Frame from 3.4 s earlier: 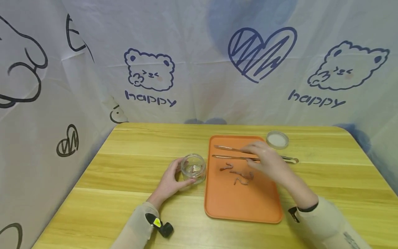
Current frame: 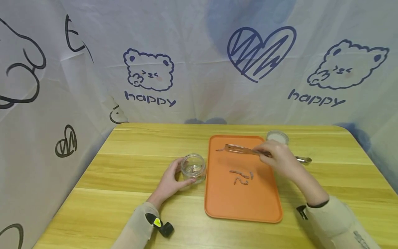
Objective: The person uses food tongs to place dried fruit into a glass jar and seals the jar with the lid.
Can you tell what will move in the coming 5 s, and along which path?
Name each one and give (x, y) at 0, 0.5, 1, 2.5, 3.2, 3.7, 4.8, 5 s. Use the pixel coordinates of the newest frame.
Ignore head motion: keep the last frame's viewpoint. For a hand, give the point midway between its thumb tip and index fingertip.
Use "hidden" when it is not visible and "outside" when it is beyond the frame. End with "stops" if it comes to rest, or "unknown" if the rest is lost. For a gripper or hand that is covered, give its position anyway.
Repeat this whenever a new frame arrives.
metal food tongs: (266, 154) (259, 149) (249, 146) (234, 159) (250, 158) (269, 163) (285, 176) (284, 176)
hooked dried fruit strip: (222, 149) (214, 145) (204, 144) (191, 163) hidden hidden hidden hidden
right hand: (252, 150) (245, 146) (236, 144) (222, 158) (236, 156) (254, 159) (267, 173) (266, 173)

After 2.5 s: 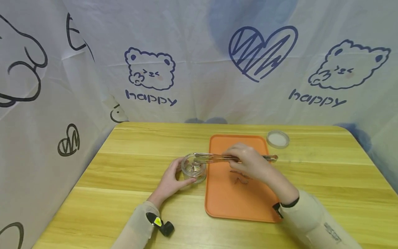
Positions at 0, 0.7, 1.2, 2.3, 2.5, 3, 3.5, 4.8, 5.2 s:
metal food tongs: (235, 158) (250, 158) (270, 163) (285, 176) (285, 176) (285, 174) (286, 165) (253, 150) (241, 151)
long dried fruit strip: (238, 173) (238, 173) (238, 173) (240, 173) (240, 172) (240, 170) (239, 158) (207, 147) (197, 152)
right hand: (223, 157) (237, 156) (255, 159) (267, 172) (267, 173) (267, 171) (268, 163) (240, 148) (229, 151)

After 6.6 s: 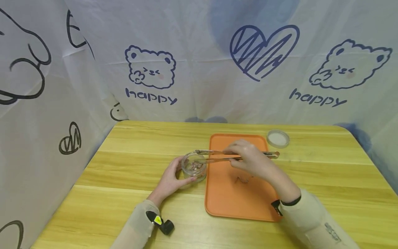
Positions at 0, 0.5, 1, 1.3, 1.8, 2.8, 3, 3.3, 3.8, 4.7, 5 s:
metal food tongs: (237, 156) (247, 152) (273, 157) (287, 163) (290, 174) (288, 181) (288, 181) (288, 179) (289, 171) (275, 157) (265, 153)
wavy dried fruit strip: (241, 181) (241, 181) (241, 181) (241, 181) (241, 181) (242, 180) (241, 180) (241, 179) (241, 168) (227, 153) (218, 149)
right hand: (223, 155) (233, 151) (257, 154) (269, 159) (272, 171) (270, 178) (270, 178) (271, 177) (271, 168) (260, 155) (251, 150)

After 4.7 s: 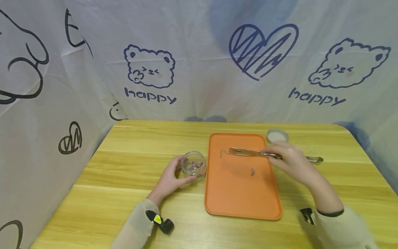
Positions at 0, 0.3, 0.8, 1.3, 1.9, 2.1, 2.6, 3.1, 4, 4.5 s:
metal food tongs: (275, 156) (265, 152) (245, 151) (236, 156) (234, 157) (234, 157) (240, 156) (265, 156) (294, 169) (293, 172)
wavy dried fruit strip: (226, 152) (218, 148) (200, 150) (194, 159) (192, 161) (192, 163) hidden hidden hidden hidden
right hand: (259, 154) (250, 149) (233, 150) (223, 155) (221, 157) (221, 157) (227, 155) (250, 153) (275, 166) (274, 169)

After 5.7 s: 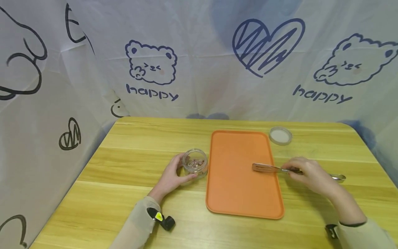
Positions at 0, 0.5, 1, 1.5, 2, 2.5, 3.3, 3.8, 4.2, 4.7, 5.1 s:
metal food tongs: (297, 172) (295, 164) (281, 152) (253, 145) (231, 150) (229, 154) (243, 155) (280, 158) (304, 165) (309, 176) (306, 180)
short dried fruit piece: (255, 168) (252, 159) (239, 149) (212, 145) (193, 155) (192, 156) hidden hidden hidden hidden hidden
right hand: (278, 169) (276, 161) (264, 151) (239, 144) (219, 151) (218, 154) (231, 152) (264, 152) (286, 155) (294, 162) (292, 167)

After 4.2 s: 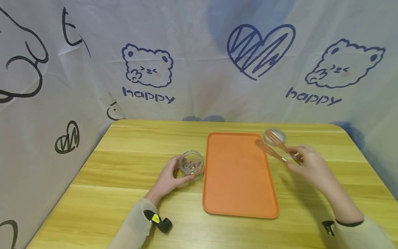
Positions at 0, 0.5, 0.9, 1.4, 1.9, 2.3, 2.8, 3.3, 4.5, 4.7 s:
metal food tongs: (297, 164) (302, 175) (299, 179) (291, 179) (284, 181) stops
round jar lid: (275, 136) (275, 136) (275, 136) (275, 136) (275, 136) (275, 136) (273, 137) (273, 137) (240, 131) (232, 137)
right hand: (280, 155) (288, 162) (286, 167) (281, 170) (283, 158) (278, 136) (269, 134) (269, 136) (238, 131) (232, 136)

